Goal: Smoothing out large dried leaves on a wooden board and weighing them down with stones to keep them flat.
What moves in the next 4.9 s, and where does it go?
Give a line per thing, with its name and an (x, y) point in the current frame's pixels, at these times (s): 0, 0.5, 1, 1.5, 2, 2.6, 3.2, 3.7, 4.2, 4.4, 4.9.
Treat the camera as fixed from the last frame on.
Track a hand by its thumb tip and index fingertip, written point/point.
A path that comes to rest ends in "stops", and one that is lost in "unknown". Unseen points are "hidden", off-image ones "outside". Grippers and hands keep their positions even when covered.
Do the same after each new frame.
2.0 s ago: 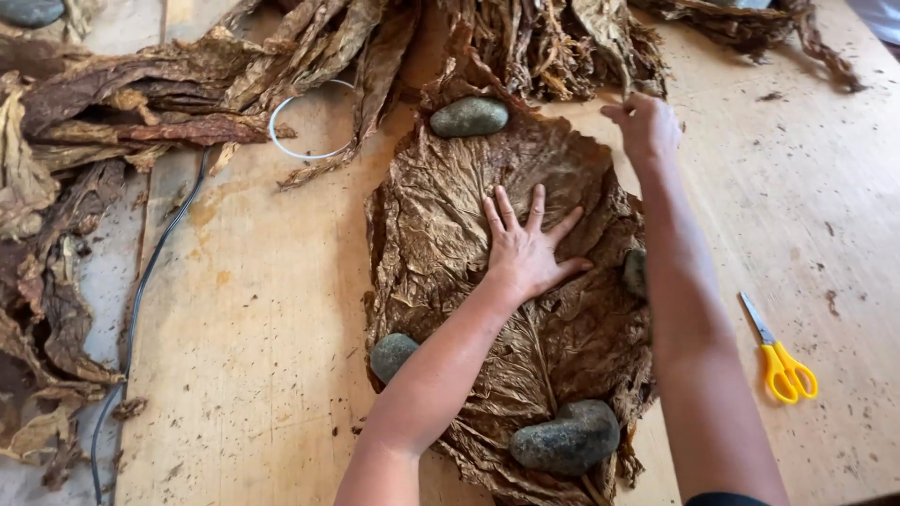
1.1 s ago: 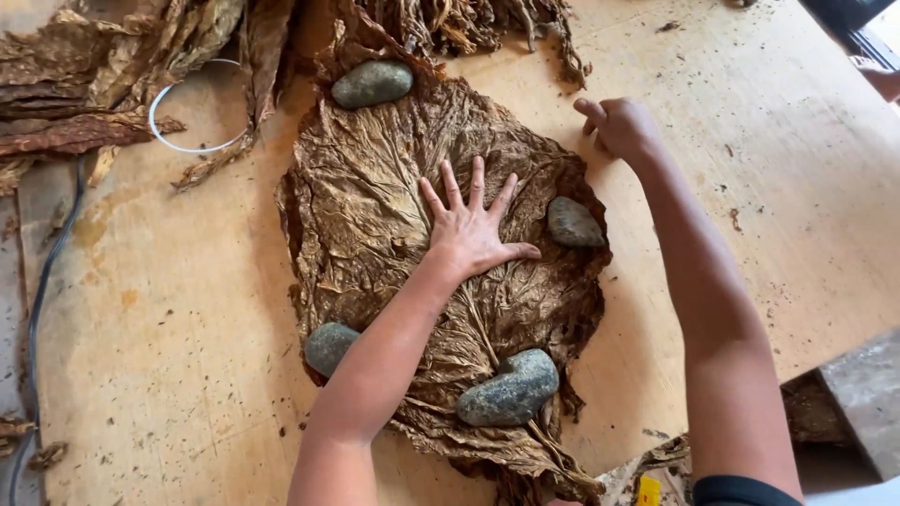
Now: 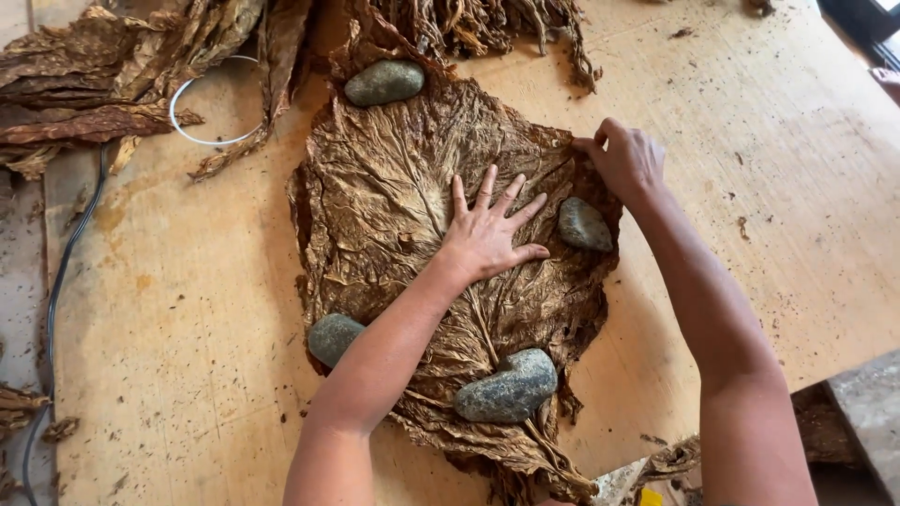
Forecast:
large spread dried brown leaf: (457, 259) (453, 257) (457, 257) (455, 259) (455, 259) (463, 255) (466, 259) (459, 250) (455, 237) (452, 238) (441, 254)
left hand: (550, 251)/(542, 197) (544, 255)/(539, 207) (545, 253)/(542, 203) (524, 201)/(520, 181) (503, 201)/(473, 160) (506, 200)/(472, 157) (506, 204)/(471, 159) (502, 202)/(476, 160) (324, 191)/(321, 190) (341, 199)/(325, 196) (276, 203)/(278, 204)
right hand: (576, 141)/(597, 141) (533, 117)/(549, 116) (547, 104)/(563, 103) (497, 147)/(497, 101) (453, 146)/(443, 115) (479, 90)/(497, 82) (495, 67)/(503, 58) (475, 148)/(478, 110) (417, 236)/(421, 202) (361, 265)/(373, 213) (349, 275)/(359, 187)

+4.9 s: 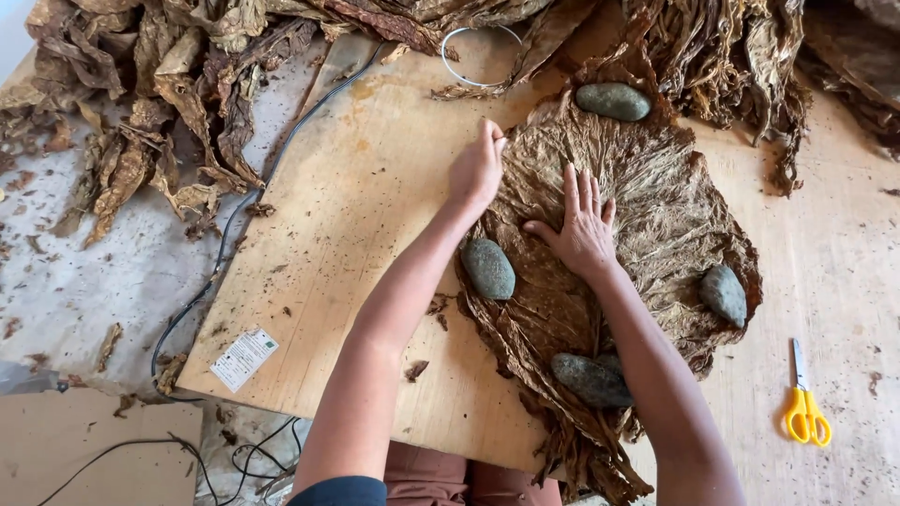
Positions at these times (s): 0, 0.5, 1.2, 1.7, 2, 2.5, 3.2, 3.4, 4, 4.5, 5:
oblong gray-green stone: (613, 101) (613, 101) (613, 101) (613, 101) (613, 101) (613, 101) (613, 101) (619, 100) (623, 73) (592, 137) (587, 92)
left hand: (501, 142)/(499, 144) (491, 130)/(482, 129) (525, 94)/(519, 103) (531, 91)/(520, 97) (572, 98)/(555, 104) (543, 100)/(531, 101) (548, 87)/(547, 82) (605, 95)/(606, 84) (601, 85)/(626, 43) (585, 143)/(587, 114) (582, 107)/(575, 76)
right hand: (522, 223)/(568, 164) (519, 227)/(551, 178) (519, 231)/(549, 176) (521, 229)/(546, 181) stops

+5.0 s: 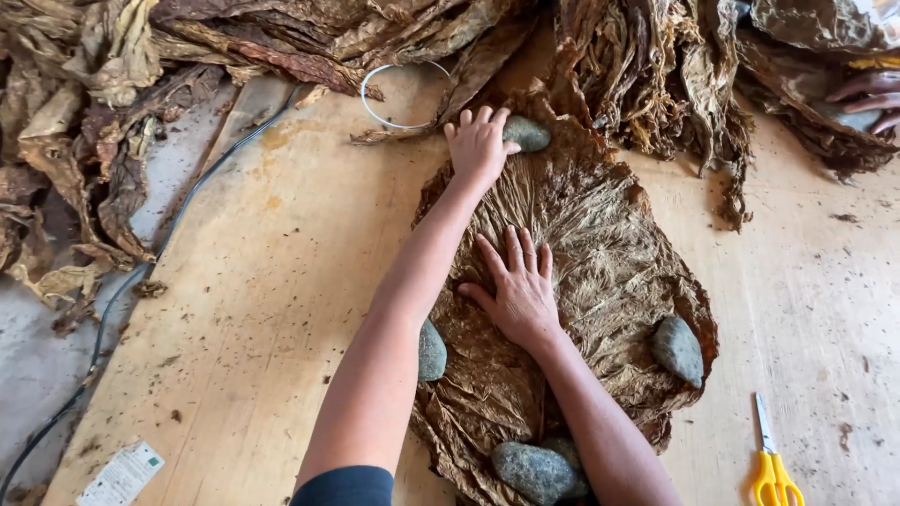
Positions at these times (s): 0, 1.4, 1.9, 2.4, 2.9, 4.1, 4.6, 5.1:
large spread dried brown leaf: (557, 298) (533, 309) (539, 303) (533, 307) (517, 321) (518, 344) (525, 324) (524, 318)
flat oval blue-gray stone: (426, 350) (410, 352) (565, 303) (547, 301) (535, 317) (533, 458) (534, 456) (533, 445)
left hand: (516, 146)/(506, 115) (409, 244)/(401, 248) (438, 294)/(427, 261) (411, 333)/(399, 279) (395, 333)/(392, 291) (387, 437)/(388, 372) (409, 366)/(406, 321) (384, 386)/(389, 338)
right hand: (458, 291)/(480, 238) (414, 379)/(421, 331) (589, 319)/(578, 295) (562, 313)/(570, 293) (539, 340)/(566, 310) (541, 499)/(566, 445) (541, 502)/(566, 449) (536, 494)/(558, 440)

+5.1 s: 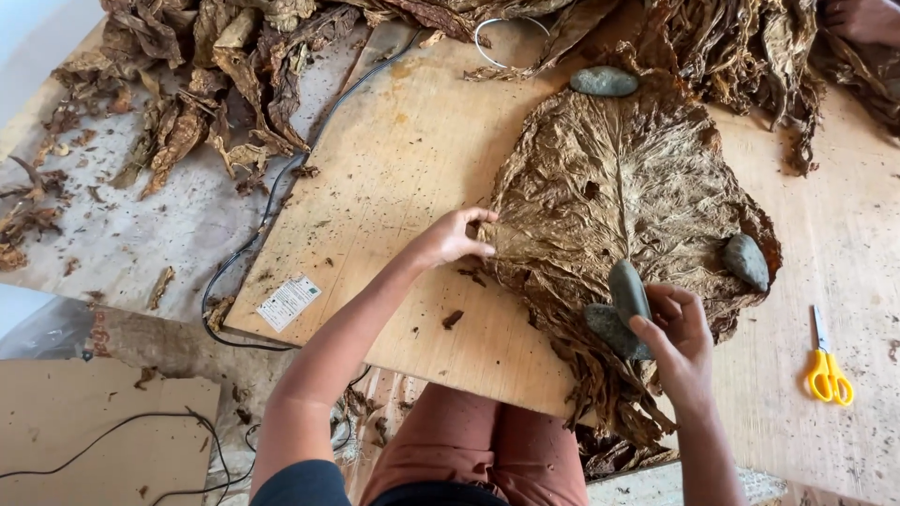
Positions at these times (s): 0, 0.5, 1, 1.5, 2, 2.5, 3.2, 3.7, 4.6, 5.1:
flat oval blue-gray stone: (629, 294) (528, 231) stops
left hand: (495, 257)/(499, 224) (520, 184)/(506, 183) (549, 141)/(529, 152) (518, 149)/(507, 155) (541, 111)/(522, 138) (547, 98)/(543, 106) (523, 94)/(511, 102) (519, 140)/(525, 123) (511, 207)/(515, 186) (505, 202)/(510, 172)
right hand: (630, 327)/(649, 293) (530, 260)/(532, 228) (595, 154)/(587, 142) (555, 174)/(578, 129) (554, 182)/(587, 123) (553, 186)/(591, 120) (582, 150)/(588, 121) (560, 226)/(573, 182) (576, 267)/(588, 224) (578, 268)/(590, 224)

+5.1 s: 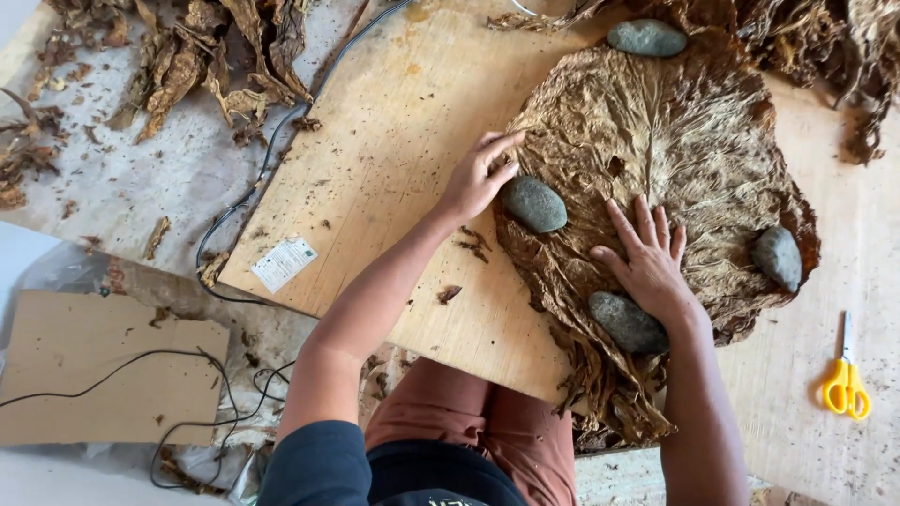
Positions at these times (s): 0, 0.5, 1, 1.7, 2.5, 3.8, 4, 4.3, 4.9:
left hand: (517, 168)/(526, 134) (517, 173)/(525, 129) (501, 193)/(522, 136) (511, 263)/(540, 236) (494, 262)/(503, 263) (489, 222)/(497, 214) (507, 161)/(501, 174) (523, 148)/(514, 150) (522, 143)/(515, 142)
right hand: (588, 247)/(608, 198) (586, 248)/(605, 200) (585, 253)/(604, 203) (596, 249)/(608, 202) (588, 251)/(607, 202) (556, 348)/(561, 295) (513, 361)/(527, 308) (531, 333)/(532, 298) (531, 334)/(529, 315)

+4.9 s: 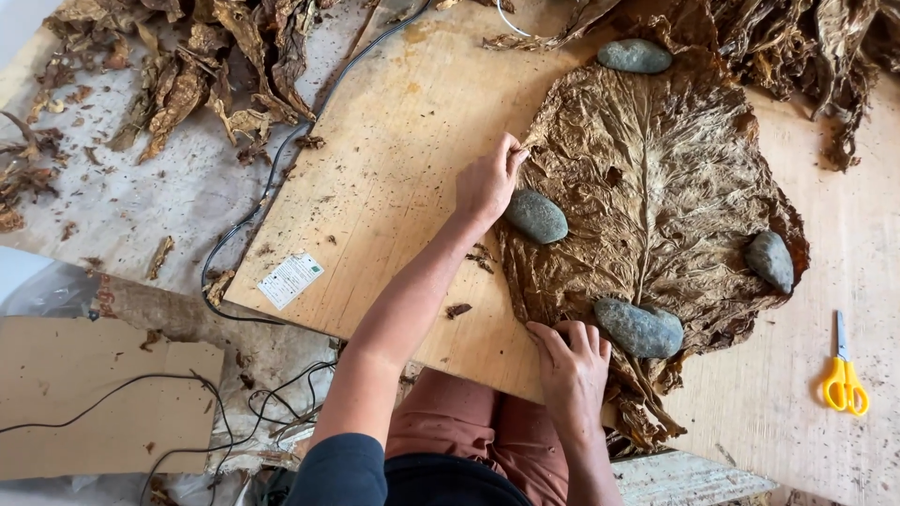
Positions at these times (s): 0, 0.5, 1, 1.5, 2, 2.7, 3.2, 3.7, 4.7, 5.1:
large spread dried brown leaf: (647, 194) (641, 189) (640, 196) (638, 200) (636, 198) (655, 211) (658, 208) (658, 208) (648, 202) (645, 204)
left hand: (523, 155)/(516, 154) (518, 151)/(510, 153) (505, 171)/(495, 162) (528, 254)/(513, 206) (497, 276)/(496, 250) (569, 375)/(590, 335) (588, 388)/(592, 358) (644, 390)/(664, 359) (647, 386)/(643, 372) (648, 386)/(655, 370)
right hand: (539, 339)/(537, 320) (538, 346)/(535, 333) (536, 343)/(538, 335) (536, 332)/(538, 328) (526, 345)/(523, 338) (662, 410)/(670, 399) (599, 418)/(626, 400) (603, 415)/(622, 406) (696, 341)/(729, 318) (784, 285)/(805, 261)

